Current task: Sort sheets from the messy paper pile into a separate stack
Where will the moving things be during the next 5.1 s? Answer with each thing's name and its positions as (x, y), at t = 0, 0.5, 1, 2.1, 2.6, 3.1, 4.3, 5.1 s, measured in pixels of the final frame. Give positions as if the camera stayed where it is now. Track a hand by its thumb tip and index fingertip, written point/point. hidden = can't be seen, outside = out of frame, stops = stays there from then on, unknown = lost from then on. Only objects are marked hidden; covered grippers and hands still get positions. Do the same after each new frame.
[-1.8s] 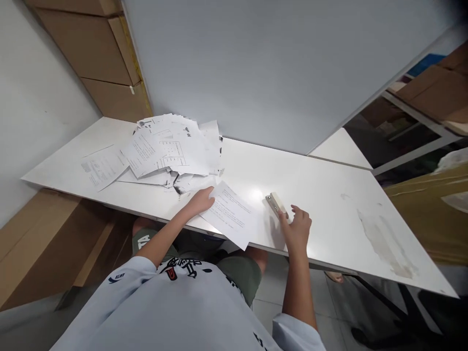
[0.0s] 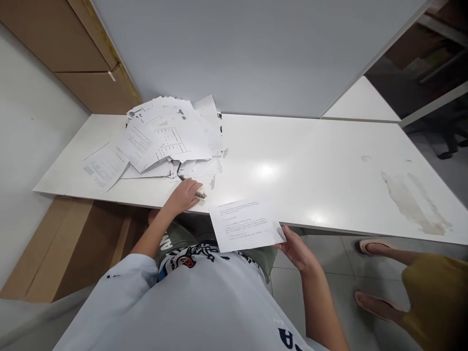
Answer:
cream stapler: (197, 191) (203, 186) (206, 183) (206, 197) (212, 200) (221, 177) (228, 157) (225, 159)
white sheets with printed text: (246, 224) (267, 213) (242, 215) (260, 216) (258, 216) (257, 194) (258, 177) (274, 170)
left hand: (197, 196)/(202, 188) (204, 192)/(207, 181) (212, 188)/(212, 176) (210, 195)/(215, 190) (214, 199)/(218, 197) (220, 180)/(224, 174) (224, 161)/(235, 156) (224, 161)/(231, 152)
right hand: (281, 227)/(269, 230) (281, 220)/(277, 210) (263, 208)/(260, 205) (284, 206)/(274, 197) (282, 206)/(273, 200) (277, 196)/(275, 194) (277, 176)/(273, 174) (293, 172)/(293, 169)

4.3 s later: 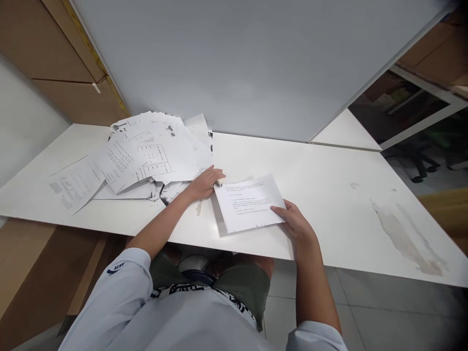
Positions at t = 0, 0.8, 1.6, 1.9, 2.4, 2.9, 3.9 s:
cream stapler: (218, 182) (215, 184) (216, 192) (216, 191) (224, 206) hidden hidden
white sheets with printed text: (251, 204) (267, 196) (286, 164) (290, 162) (295, 164) stops
white sheets with printed text: hidden hidden hidden hidden hidden (154, 167) (249, 209)
left hand: (214, 185)/(226, 180) (214, 185)/(222, 176) (217, 190)/(226, 181) (217, 190)/(225, 181) (222, 212)/(227, 204) (179, 209)/(186, 204) (215, 203)/(221, 212)
right hand: (270, 206)/(266, 201) (288, 201)/(287, 197) (304, 171)/(308, 167) (303, 169)/(318, 163) (249, 158)/(248, 152) (160, 173)/(169, 169) (272, 207)/(264, 205)

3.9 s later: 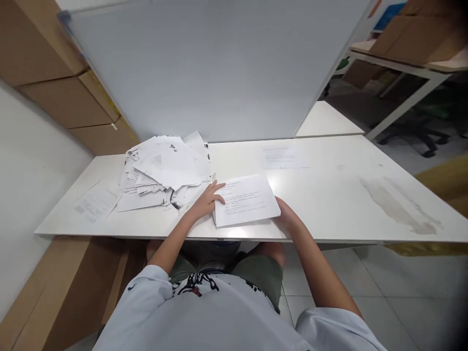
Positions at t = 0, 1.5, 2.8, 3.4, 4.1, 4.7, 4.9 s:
white sheets with printed text: (246, 200) (280, 200) (256, 209) (256, 211) (282, 151) (244, 160) (244, 160)
left hand: (216, 200)/(223, 206) (249, 204)/(249, 200) (232, 190)/(238, 186) (231, 190)/(238, 185) (230, 190)/(237, 183) (186, 188)/(186, 175) (171, 194)/(181, 186)
right hand: (264, 195)/(258, 195) (295, 206)/(293, 205) (277, 212)/(274, 211) (278, 212)/(275, 211) (300, 155)/(302, 149) (279, 162)/(276, 156) (260, 171)/(257, 167)

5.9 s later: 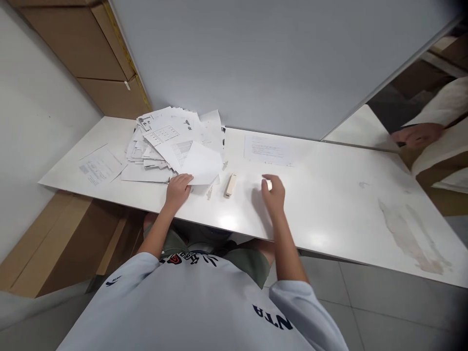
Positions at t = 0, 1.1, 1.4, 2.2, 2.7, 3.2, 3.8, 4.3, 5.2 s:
white sheets with printed table: hidden (146, 178) (162, 188) (174, 196) (166, 197) (182, 190) (224, 200) (223, 204) (247, 217)
white sheet with blank side: (201, 163) (188, 186) (210, 174) (209, 169) (165, 143) (170, 143) stops
left hand: (187, 184)/(194, 178) (153, 188)/(152, 185) (148, 196)/(148, 196) (147, 201)/(148, 199) (143, 206)/(145, 202) (152, 198)/(155, 186) (191, 196)/(194, 185) (194, 194)/(196, 190) (250, 176)/(252, 175)
right hand: (261, 181)/(258, 177) (209, 186)/(207, 188) (233, 177)/(231, 180) (235, 172)/(219, 157) (182, 163)/(167, 156) (208, 185)/(209, 175) (246, 209)/(251, 198) (246, 217)/(243, 212) (269, 230)/(267, 226)

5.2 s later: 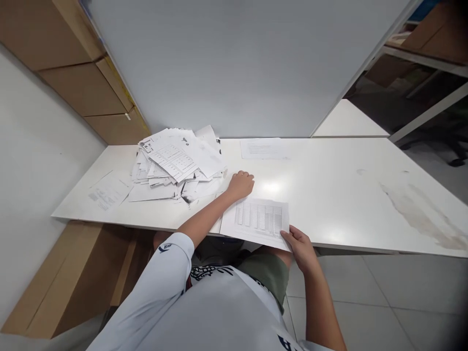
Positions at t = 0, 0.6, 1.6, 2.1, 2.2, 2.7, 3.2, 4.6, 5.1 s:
white sheets with printed table: (256, 220) (257, 218) (259, 143) (260, 149) stops
white sheets with faint print: hidden hidden hidden hidden hidden hidden (174, 182) (209, 210) (225, 217)
left hand: (251, 180)/(252, 179) (250, 178)/(252, 179) (191, 193)/(193, 185) (187, 194)/(191, 190) (187, 195)/(190, 189) (176, 187)/(181, 180) (171, 214)/(179, 205) (182, 208)/(179, 199) (189, 214)/(192, 207)
right hand: (279, 230)/(277, 226) (282, 227)/(278, 225) (280, 140)/(279, 143) (279, 150)/(279, 142) (274, 153)/(272, 147) (219, 177)/(218, 170) (197, 199)/(187, 193) (232, 224)/(231, 224) (240, 223)/(240, 222)

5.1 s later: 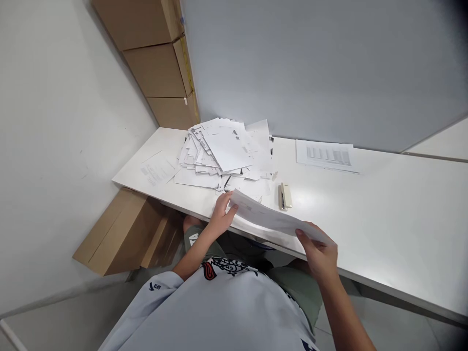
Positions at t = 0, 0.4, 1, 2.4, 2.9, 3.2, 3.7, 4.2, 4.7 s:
white sheets with faint print: (276, 218) (276, 221) (295, 250) (312, 226) (310, 226) (363, 225) (326, 153) (321, 154) (321, 154)
left hand: (236, 205)/(239, 199) (236, 210)/(238, 206) (252, 226)/(255, 219) (313, 188)/(309, 185) (313, 186)/(313, 181) (298, 169)/(300, 165) (244, 214)/(252, 213) (240, 207)/(246, 203) (229, 165)/(233, 151)
right hand: (294, 230)/(292, 228) (293, 227)/(294, 227) (323, 254)/(320, 254) (349, 237)/(347, 236) (349, 238)/(344, 236) (413, 237)/(403, 235) (351, 154)/(350, 154) (356, 168)/(373, 156) (364, 209)/(376, 200)

